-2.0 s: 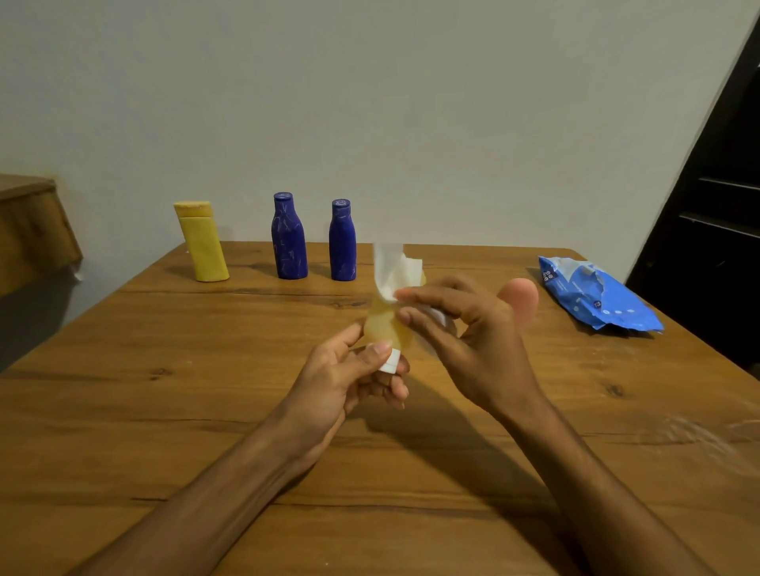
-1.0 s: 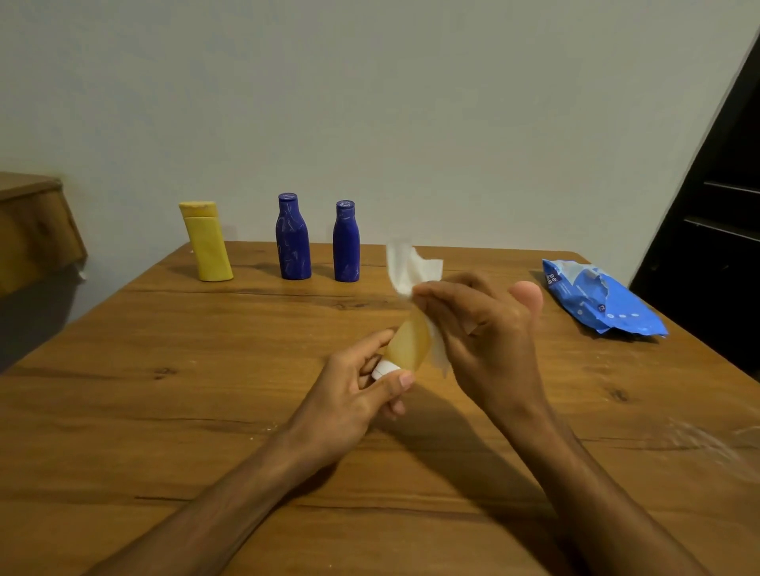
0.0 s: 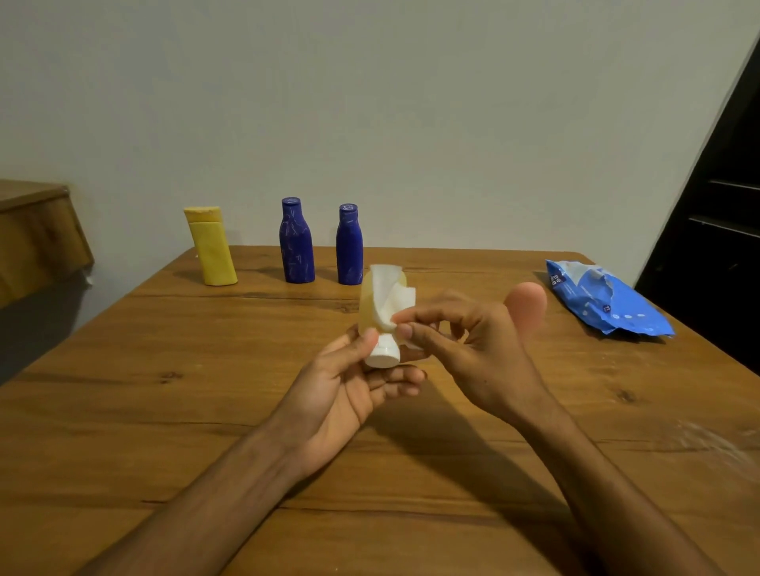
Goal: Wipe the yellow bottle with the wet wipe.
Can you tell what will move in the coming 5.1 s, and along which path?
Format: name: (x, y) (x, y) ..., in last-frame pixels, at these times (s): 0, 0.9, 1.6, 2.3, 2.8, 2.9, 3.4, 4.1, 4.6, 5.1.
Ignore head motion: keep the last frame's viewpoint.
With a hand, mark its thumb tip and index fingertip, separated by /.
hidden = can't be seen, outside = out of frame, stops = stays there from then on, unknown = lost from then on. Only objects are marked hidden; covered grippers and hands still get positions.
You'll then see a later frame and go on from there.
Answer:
translucent yellow squeeze bottle with white cap: (376, 316) (366, 293) (377, 286) (379, 290) (373, 295) (370, 292) (373, 291) (391, 331) (392, 303) (345, 307)
white wet wipe: (392, 299) (396, 305) (404, 304) (405, 311) (403, 313) (403, 320) (414, 306) (401, 297) (449, 308) (380, 314)
left hand: (380, 328)/(405, 318) (370, 325)/(389, 309) (380, 329)/(392, 310) (374, 330)/(387, 307) (381, 330)/(396, 315) (377, 321)/(392, 312) (377, 321)/(391, 314) (402, 352)/(421, 340) (392, 335)/(425, 327) (362, 322)/(391, 315)
right hand: (404, 326)/(394, 313) (395, 333)/(392, 318) (402, 325)/(398, 314) (404, 323)/(400, 312) (402, 324)/(399, 312) (400, 329)/(396, 317) (420, 318)/(417, 300) (403, 323)/(395, 306) (453, 286)/(453, 274) (390, 335)/(387, 314)

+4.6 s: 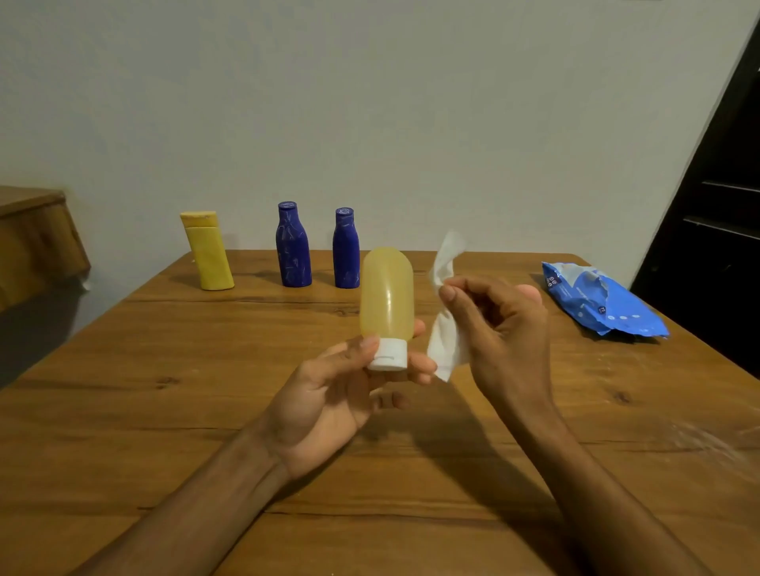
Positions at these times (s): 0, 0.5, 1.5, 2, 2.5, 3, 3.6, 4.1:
translucent yellow squeeze bottle with white cap: (387, 306) (340, 311) (343, 317) (342, 318) (415, 305) (449, 317) stops
white wet wipe: (444, 311) (375, 318) (392, 328) (385, 337) (467, 319) (497, 358) (496, 368) (489, 371)
left hand: (387, 338)/(420, 331) (358, 326)/(387, 319) (358, 322)/(379, 318) (364, 328)/(382, 322) (451, 338)/(412, 300) (477, 346)/(424, 308) (474, 348)/(423, 310) (465, 346)/(419, 309)
right hand: (447, 290)/(447, 277) (385, 339)/(382, 318) (388, 349)/(389, 335) (379, 358)/(379, 339) (466, 301)/(464, 298) (499, 346)/(502, 339) (493, 355)/(495, 347) (487, 358)/(489, 347)

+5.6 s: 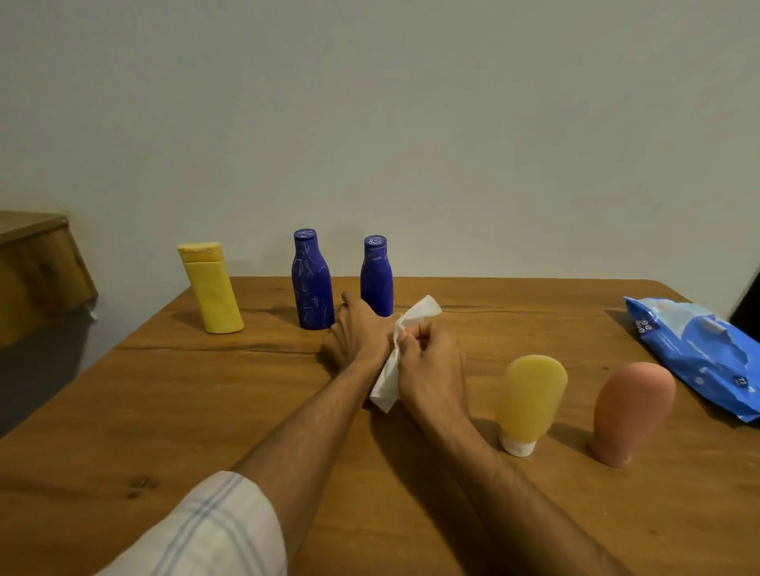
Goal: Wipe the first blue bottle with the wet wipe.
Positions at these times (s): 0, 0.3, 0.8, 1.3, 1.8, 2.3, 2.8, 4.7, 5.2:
white wet wipe: (395, 348) (393, 348) (407, 320) (469, 383) (408, 450) (450, 494) (461, 454) (470, 483) (488, 429)
dark blue plastic bottle: (376, 279) (374, 279) (362, 271) (355, 350) (377, 425) (413, 435) (420, 430) hidden (505, 558)
left hand: (385, 317)/(355, 302) (384, 318)/(360, 306) (392, 303)/(363, 295) (349, 477)/(413, 379) (359, 574)/(424, 434) (387, 554)/(437, 442) (414, 527)/(453, 438) unknown
right hand: (408, 325)/(405, 331) (402, 326)/(399, 331) (423, 293)/(420, 286) (473, 367)/(478, 333) outside/(416, 455) outside/(429, 501) (461, 539)/(436, 470) (447, 518)/(449, 475) (476, 482)/(469, 430)

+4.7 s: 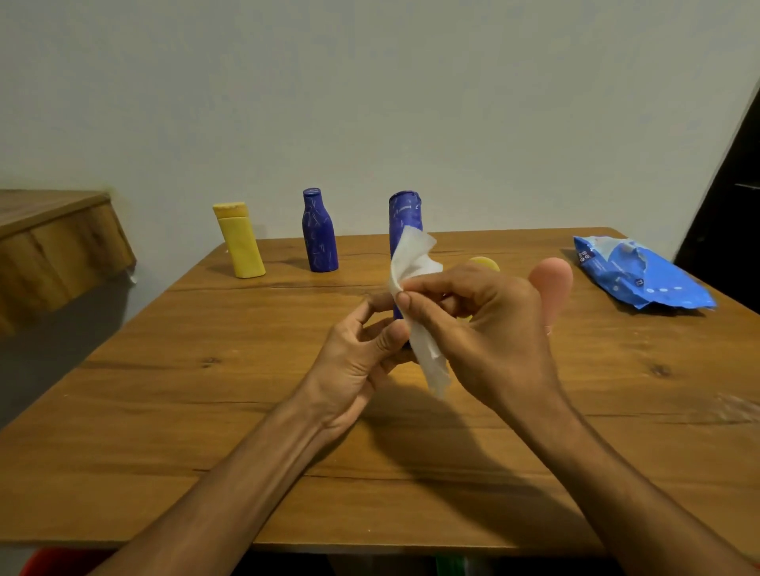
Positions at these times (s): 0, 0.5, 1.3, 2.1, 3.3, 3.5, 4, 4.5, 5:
white wet wipe: (412, 279) (424, 259) (424, 277) (434, 292) (426, 248) (415, 248) (418, 232) (438, 226) (443, 248)
dark blue plastic bottle: hidden (417, 280) (398, 263) (389, 254) (412, 276) (419, 284) (427, 288) (424, 282) (410, 265)
right hand: (401, 296)/(402, 277) (417, 284)/(415, 263) (417, 286)/(416, 264) (427, 275)/(427, 258) (424, 273)/(418, 253) (420, 283)/(408, 260) (422, 280)/(420, 251) (439, 256)/(436, 232) (443, 256)/(444, 231)

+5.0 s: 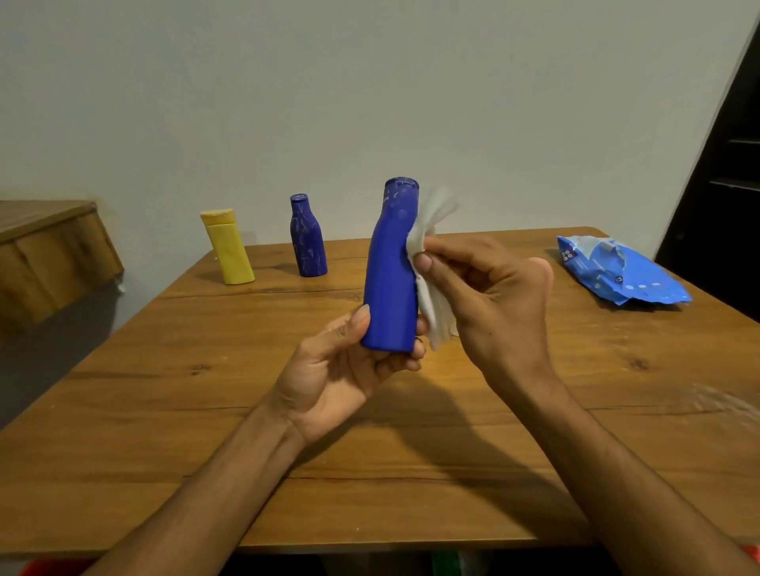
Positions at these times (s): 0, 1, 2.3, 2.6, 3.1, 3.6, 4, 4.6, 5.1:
white wet wipe: (424, 252) (441, 207) (450, 195) (444, 238) (446, 230) (431, 258) (442, 257) (432, 232) (418, 254)
dark blue plastic bottle: (393, 268) (423, 300) (423, 296) (404, 283) (405, 282) (392, 266) (400, 273) (413, 288) (389, 266)
left hand: (383, 312)/(420, 297) (414, 351)/(434, 319) (409, 344)/(444, 324) (394, 329)/(428, 310) (397, 330)/(431, 309) (387, 313)/(422, 299) (397, 319)/(435, 307) (405, 340)/(434, 317) (375, 310)/(410, 293)
right hand: (423, 259)/(424, 235) (444, 240)/(441, 217) (464, 212)/(466, 190) (445, 238)/(447, 221) (438, 221)/(437, 211) (426, 245)/(427, 229) (435, 246)/(433, 236) (428, 251)/(428, 227) (412, 268)/(411, 254)

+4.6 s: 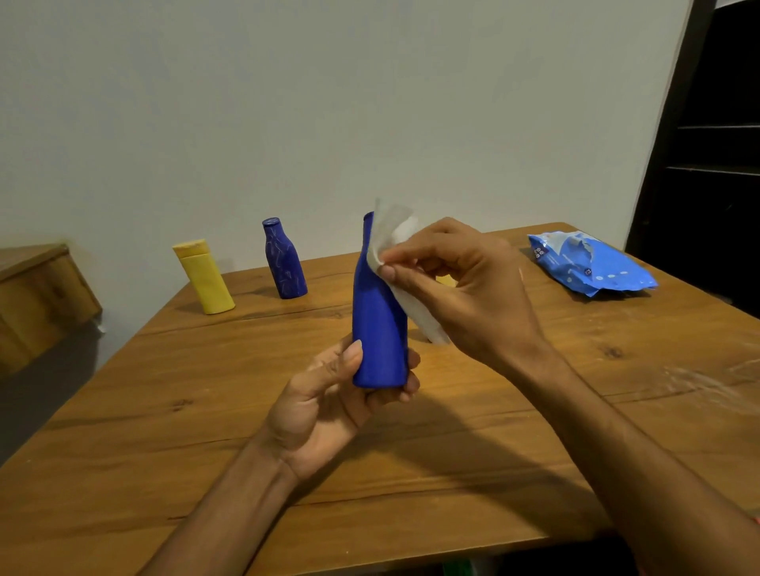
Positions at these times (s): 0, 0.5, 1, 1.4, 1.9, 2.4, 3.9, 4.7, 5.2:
white wet wipe: (389, 247) (378, 270) (388, 278) (353, 290) (374, 267) (417, 250) (401, 281) (355, 274) (346, 289)
dark blue plastic bottle: (379, 303) (352, 284) (348, 281) (337, 278) (360, 286) (370, 295) (364, 285) (372, 283) (362, 290)
left hand: (373, 356)/(404, 329) (341, 329)/(378, 308) (342, 328)/(382, 307) (342, 324)/(370, 296) (356, 335)/(383, 309) (376, 355)/(377, 307) (350, 320)/(361, 286) (344, 321)/(367, 300) (343, 326)/(367, 302)
right hand: (388, 266)/(385, 243) (374, 284)/(372, 271) (385, 282)/(377, 270) (364, 323)/(353, 308) (377, 290)/(372, 272) (407, 244)/(410, 221) (390, 279)/(390, 271) (360, 304)/(353, 285) (348, 314)/(344, 296)

